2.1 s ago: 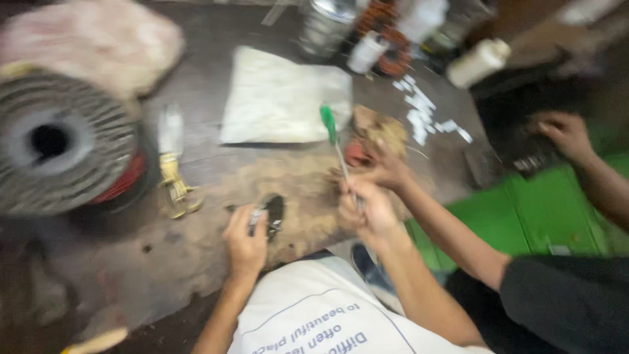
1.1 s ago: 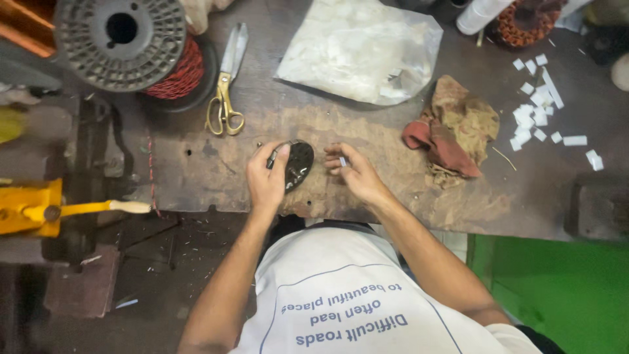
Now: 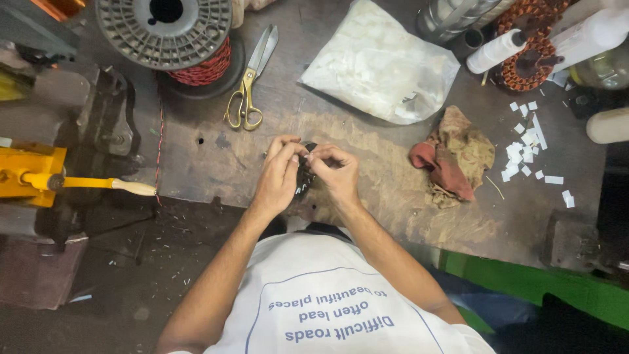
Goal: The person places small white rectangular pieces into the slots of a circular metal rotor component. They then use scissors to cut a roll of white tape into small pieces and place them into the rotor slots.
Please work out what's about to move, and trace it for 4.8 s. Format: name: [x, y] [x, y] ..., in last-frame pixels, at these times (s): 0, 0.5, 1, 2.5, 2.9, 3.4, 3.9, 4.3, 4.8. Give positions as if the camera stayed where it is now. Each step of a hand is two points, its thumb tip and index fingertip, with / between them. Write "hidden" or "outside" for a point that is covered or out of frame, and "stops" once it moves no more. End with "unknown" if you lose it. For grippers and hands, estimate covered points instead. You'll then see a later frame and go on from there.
round slotted metal rotor with shaft: [305, 169] [300, 166] [293, 162] [282, 167] [283, 166] [289, 169] [291, 166] stops
small white rectangular piece: hidden hidden hidden hidden [337, 152] [303, 164] [293, 155] [286, 154] [284, 156]
left hand: [293, 157]/[303, 151] [289, 159]/[299, 150] [285, 158]/[286, 140] [282, 161]/[260, 137] [281, 158]/[262, 141] [283, 153]/[278, 145] [280, 154]/[285, 144] [278, 154]/[276, 138] [276, 156]/[272, 140]
right hand: [309, 161]/[311, 159] [310, 161]/[314, 165] [300, 160]/[303, 162] [390, 119]/[391, 105] [340, 157]/[341, 149] [306, 172]/[307, 163] [297, 159]/[298, 159] [291, 158]/[293, 158] [289, 158]/[292, 145]

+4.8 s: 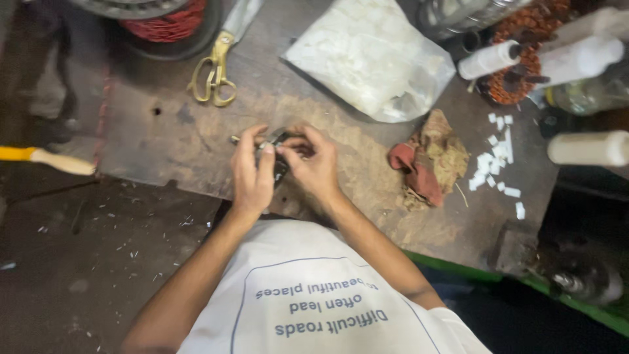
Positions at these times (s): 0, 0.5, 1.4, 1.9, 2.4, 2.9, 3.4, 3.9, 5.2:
round slotted metal rotor with shaft: [277, 155] [281, 152] [277, 158] [280, 168] [285, 163] [286, 165] [276, 160] stops
small white rectangular piece: hidden hidden hidden hidden [339, 143] [287, 154] [279, 152] [274, 151] hidden
left hand: [267, 146]/[263, 127] [279, 147]/[260, 125] [279, 149]/[266, 127] [282, 144]/[278, 137] [276, 152]/[272, 140] [272, 155]/[280, 144] [267, 152]/[266, 133] [266, 151]/[264, 135] [268, 154]/[246, 132]
right hand: [280, 149]/[284, 135] [392, 104]/[398, 99] [395, 117]/[398, 109] [401, 105]/[402, 104] [341, 154]/[347, 144] [290, 159]/[291, 159] [282, 163]/[283, 156] [276, 155]/[281, 147] [328, 156]/[332, 147]

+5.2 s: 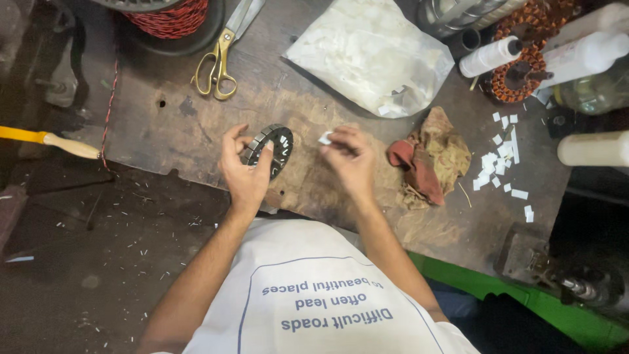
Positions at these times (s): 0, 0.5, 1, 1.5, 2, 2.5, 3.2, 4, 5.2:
round slotted metal rotor with shaft: [271, 151] [272, 156] [281, 161] [279, 154] [281, 157] [276, 162] [282, 180] [285, 165] [396, 191]
small white rectangular piece: [325, 139] [282, 146] [283, 148] [279, 147] hidden hidden hidden hidden hidden
left hand: [268, 146]/[245, 124] [267, 138]/[262, 127] [271, 144]/[279, 134] [273, 143]/[274, 129] [273, 146]/[271, 129] [269, 149]/[264, 130] [283, 179]/[275, 161] [296, 155]/[297, 136] [405, 175]/[400, 170]
right hand: [327, 148]/[330, 139] [288, 156]/[289, 146] [288, 150]/[288, 153] [284, 153]/[286, 149] [285, 151]/[291, 133] [274, 155]/[282, 134] [296, 187]/[298, 160] [472, 216]/[501, 194] [484, 242]/[521, 212]

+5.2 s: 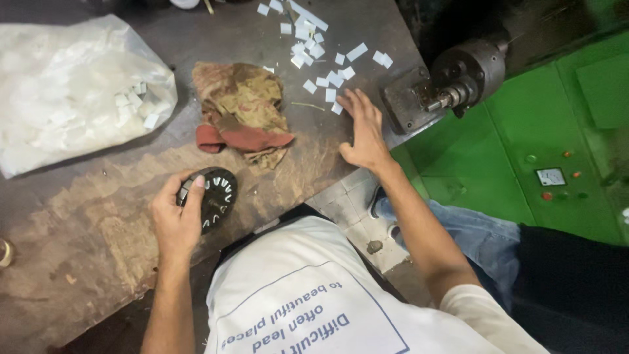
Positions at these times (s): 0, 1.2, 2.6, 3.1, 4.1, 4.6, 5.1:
round slotted metal rotor with shaft: [209, 199] [213, 185] [215, 182] [196, 183] [205, 177] [212, 192] [212, 192]
gold-handled scissors: [5, 253] [5, 253] [5, 253] [5, 253] outside [280, 156] [292, 191]
small white rectangular piece: [337, 108] [218, 178] [213, 166] [211, 181] [180, 164] [164, 155] [193, 136]
left hand: [198, 180]/[195, 174] [188, 189]/[193, 168] [191, 187]/[200, 162] [184, 200]/[172, 171] [193, 186]/[185, 167] [170, 161]/[167, 165] [194, 142]/[188, 124]
right hand: [347, 144]/[349, 91] [223, 177]/[221, 169] [217, 167]/[227, 129] [208, 178]/[207, 153] outside [303, 189]/[302, 170] [306, 220]/[314, 228]

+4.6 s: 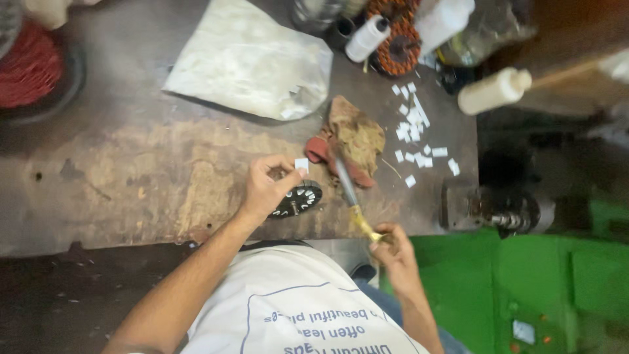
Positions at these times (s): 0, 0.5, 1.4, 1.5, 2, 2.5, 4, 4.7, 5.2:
gold-handled scissors: [355, 208] [339, 239] [325, 225] [325, 225] [334, 205] [332, 174] stops
small white rectangular piece: [302, 165] [331, 164] [317, 171] [317, 171] [321, 174] [337, 190] hidden hidden [312, 189]
left hand: [303, 172]/[297, 173] [331, 169]/[332, 155] [317, 177]/[317, 165] [317, 177]/[317, 165] [319, 177]/[320, 167] [337, 194]/[343, 171] [316, 200]/[312, 188] [316, 198]/[308, 173] [308, 188]/[295, 158]
right hand: [371, 243]/[375, 228] [347, 270]/[348, 280] [323, 256]/[339, 256] [324, 256]/[338, 255] [333, 234]/[342, 232] [336, 196]/[339, 184] [324, 195]/[322, 188] stops

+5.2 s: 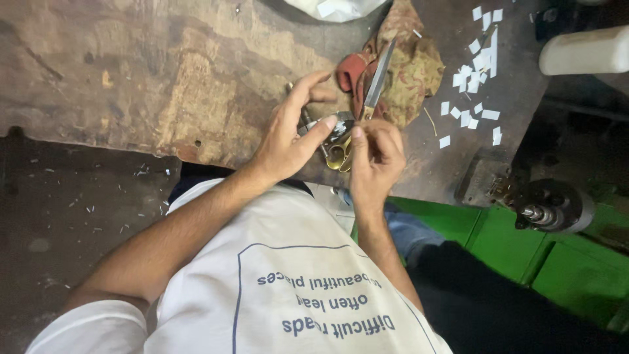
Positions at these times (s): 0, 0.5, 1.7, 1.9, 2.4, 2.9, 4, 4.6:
round slotted metal rotor with shaft: [327, 129] [349, 162] [349, 162] [349, 162] [349, 162] [349, 162] [338, 134] [329, 152]
gold-handled scissors: [366, 110] [366, 110] [341, 163] [339, 160] [337, 162] [400, 108] [403, 102] [403, 102]
small white rectangular piece: [339, 127] [360, 124] [353, 87] [350, 91] [349, 93] [364, 117] [336, 121] hidden
left hand: [334, 123]/[326, 72] [356, 124]/[361, 107] [349, 95]/[355, 77] [349, 96]/[353, 80] [350, 100]/[354, 82] [357, 121]/[368, 104] [327, 114]/[335, 109] [338, 159]/[337, 142]
right hand: [353, 130]/[356, 124] [365, 137]/[362, 137] [329, 204]/[353, 206] [329, 205]/[354, 208] [328, 202]/[351, 207] [386, 153]/[409, 138] [335, 126]/[337, 128] [354, 146]/[346, 139]

